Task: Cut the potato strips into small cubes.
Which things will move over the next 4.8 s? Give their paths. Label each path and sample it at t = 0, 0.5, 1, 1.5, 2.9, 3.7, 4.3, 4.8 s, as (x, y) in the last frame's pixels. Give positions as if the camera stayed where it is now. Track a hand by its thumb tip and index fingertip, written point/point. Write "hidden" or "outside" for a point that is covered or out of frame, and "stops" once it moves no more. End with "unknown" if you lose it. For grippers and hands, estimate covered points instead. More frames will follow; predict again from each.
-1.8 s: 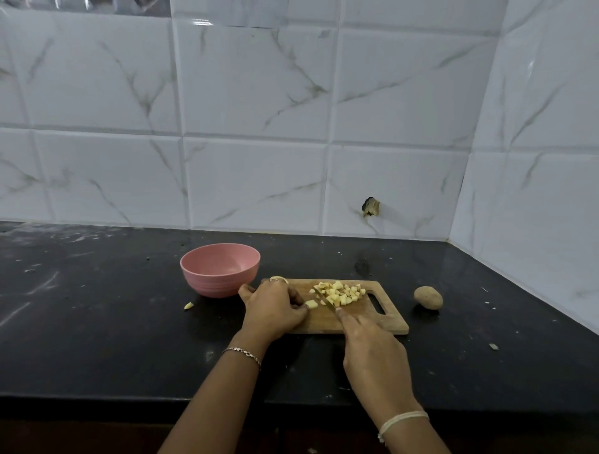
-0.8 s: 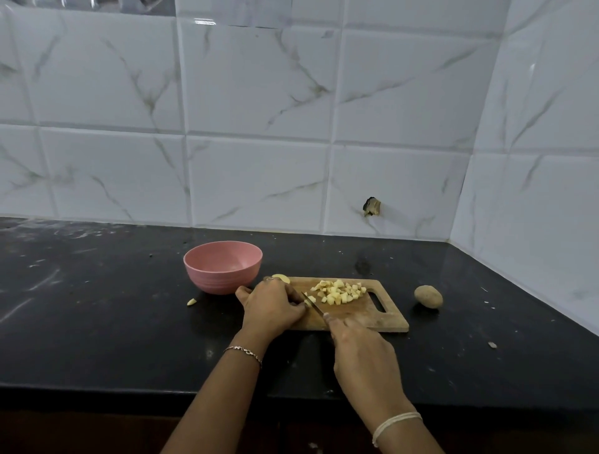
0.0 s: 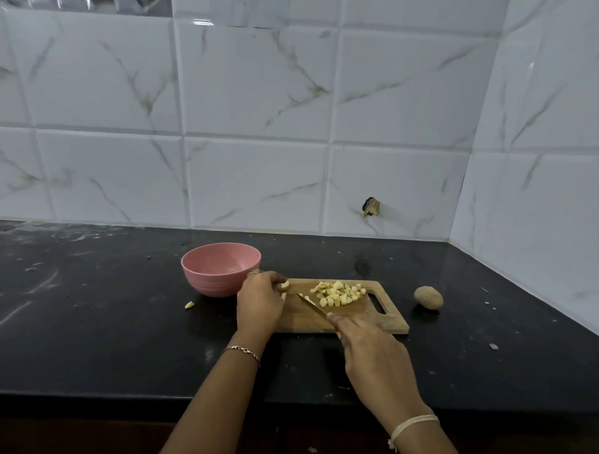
red-handled knife: (326, 315) (328, 305) (325, 311) (319, 309) (318, 308) (310, 312) (333, 309) (339, 308)
left hand: (274, 283)/(284, 275) (289, 293)/(283, 285) (296, 298)/(297, 295) (301, 299)/(297, 297) (299, 298)/(297, 298) (294, 297)/(292, 297) (288, 289)/(296, 277) (310, 294)/(319, 280)
right hand: (341, 327)/(327, 296) (338, 318)/(328, 289) (335, 320)/(324, 291) (328, 321)/(316, 292) (329, 321)/(319, 298) (319, 330)/(309, 300) (344, 326)/(333, 300) (348, 341)/(342, 319)

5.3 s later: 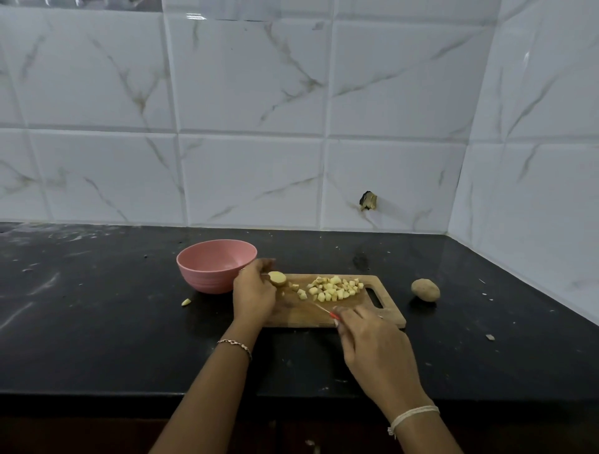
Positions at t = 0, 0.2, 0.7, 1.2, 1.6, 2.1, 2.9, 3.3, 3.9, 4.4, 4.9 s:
red-handled knife: (330, 314) (314, 320) (320, 304) (327, 300) (328, 303) (328, 320) (316, 311) (325, 308) (351, 321) (344, 301) (345, 303)
left hand: (259, 286)/(274, 264) (260, 291)/(272, 269) (273, 284)/(267, 279) (279, 289)/(274, 278) (292, 290)/(282, 284) (300, 297)/(294, 295) (299, 297)/(295, 296) (301, 296)/(294, 299) (296, 291)/(289, 289) (285, 287)/(280, 283) (312, 290)/(305, 289)
right hand: (335, 318)/(332, 309) (322, 322)/(318, 314) (324, 301)/(324, 305) (333, 306)/(328, 280) (329, 307)/(325, 282) (334, 321)/(326, 293) (327, 333)/(316, 290) (332, 310)/(318, 304) (356, 318)/(337, 300) (347, 307)/(339, 283) (347, 310)/(341, 287)

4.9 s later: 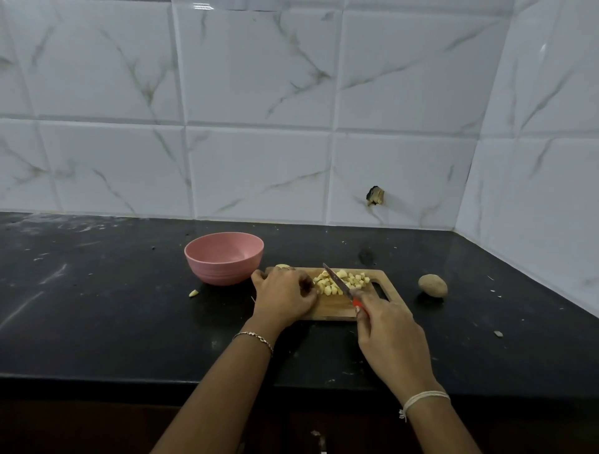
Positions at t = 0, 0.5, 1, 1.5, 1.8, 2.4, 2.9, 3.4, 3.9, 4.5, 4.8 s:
red-handled knife: (352, 297) (337, 309) (335, 308) (327, 301) (328, 300) (345, 310) (337, 297) (337, 303) (331, 309) (326, 302) (352, 318)
left hand: (318, 284)/(311, 282) (307, 285)/(300, 285) (302, 283)/(298, 286) (302, 284)/(297, 286) (303, 283)/(295, 289) (299, 278)/(291, 280) (291, 281)/(286, 276) (306, 286)/(299, 290) (305, 285)/(298, 293) (306, 285)/(299, 291) (306, 286)/(303, 283)
right hand: (354, 303)/(348, 280) (345, 314)/(334, 291) (340, 314)/(330, 294) (331, 306)/(319, 290) (337, 312)/(323, 297) (349, 311)/(334, 293) (339, 301)/(332, 281) (339, 306)/(334, 285) (333, 313)/(324, 290) (329, 317)/(319, 298) (354, 318)/(338, 296)

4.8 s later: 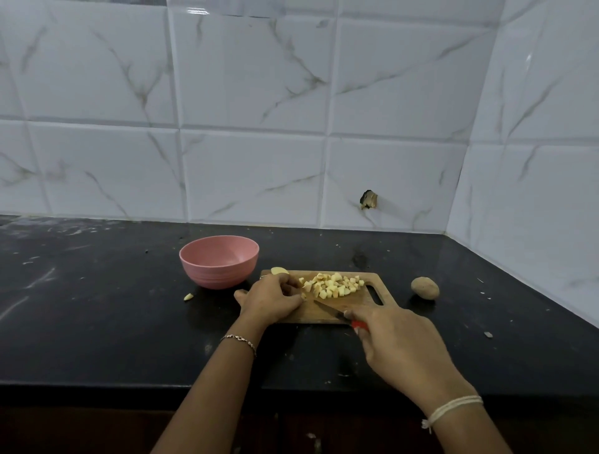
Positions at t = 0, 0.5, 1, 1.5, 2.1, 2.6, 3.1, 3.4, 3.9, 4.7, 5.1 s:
red-handled knife: (347, 320) (326, 314) (313, 307) (329, 311) (306, 294) (323, 291) (349, 279) (349, 287) (374, 282) (360, 285) (359, 280)
left hand: (301, 289)/(298, 286) (297, 290)/(292, 290) (297, 290)/(292, 290) (296, 288)/(288, 290) (273, 271)/(287, 252) (288, 280)/(288, 260) (305, 279)/(306, 264) (320, 283)/(341, 267) (317, 278)/(327, 251) (309, 281)/(309, 279) (286, 276)/(282, 259)
right hand: (349, 321)/(333, 299) (327, 315)/(320, 291) (315, 325)/(309, 300) (331, 331)/(320, 302) (311, 310)/(305, 277) (328, 295)/(320, 277) (354, 284)/(353, 272) (361, 291)/(355, 283) (384, 291)/(379, 275) (371, 300)/(364, 270) (377, 298)/(362, 262)

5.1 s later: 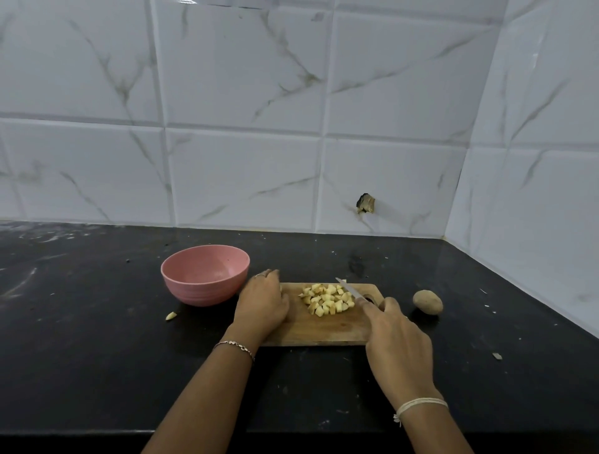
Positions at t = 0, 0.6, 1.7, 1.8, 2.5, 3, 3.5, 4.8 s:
red-handled knife: (359, 298) (363, 300) (372, 291) (373, 292) (349, 302) (335, 326) (331, 329) (323, 339)
cut potato chunk: (278, 290) (286, 295) (275, 291) (275, 291) (284, 295) (297, 304) (304, 313) (296, 312)
left hand: (279, 290)/(275, 270) (294, 295)/(289, 264) (335, 274)/(338, 280) (337, 273)/(342, 274) (284, 305)/(279, 281) (299, 311)/(290, 293) (310, 320)/(286, 301) (304, 322)/(286, 305)
right hand: (379, 317)/(362, 277) (372, 309)/(369, 286) (379, 305)/(374, 282) (380, 304)/(374, 282) (358, 316)/(350, 290) (340, 335)/(336, 302) (337, 338)/(331, 302) (325, 347)/(325, 305)

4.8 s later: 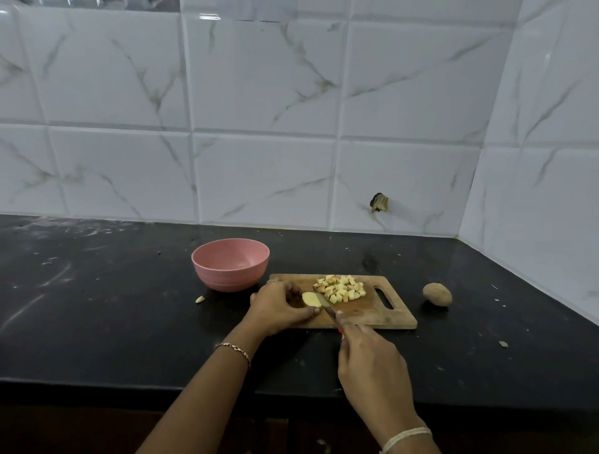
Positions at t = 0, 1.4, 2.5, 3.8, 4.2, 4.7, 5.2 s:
red-handled knife: (336, 319) (346, 321) (319, 310) (334, 321) (351, 320) (352, 299) (367, 291)
cut potato chunk: (312, 300) (311, 300) (307, 299) (305, 298) (306, 300) (297, 288) hidden
left hand: (319, 307)/(302, 293) (320, 310)/(304, 293) (313, 308)/(305, 294) (317, 311)/(307, 279) (321, 310)/(326, 292) (300, 297)/(303, 280) (288, 276)/(297, 243)
right hand: (338, 326)/(338, 289) (354, 334)/(344, 308) (322, 336)/(316, 291) (341, 332)/(329, 314) (353, 325)/(348, 311) (354, 307)/(354, 289) (368, 300)/(367, 283)

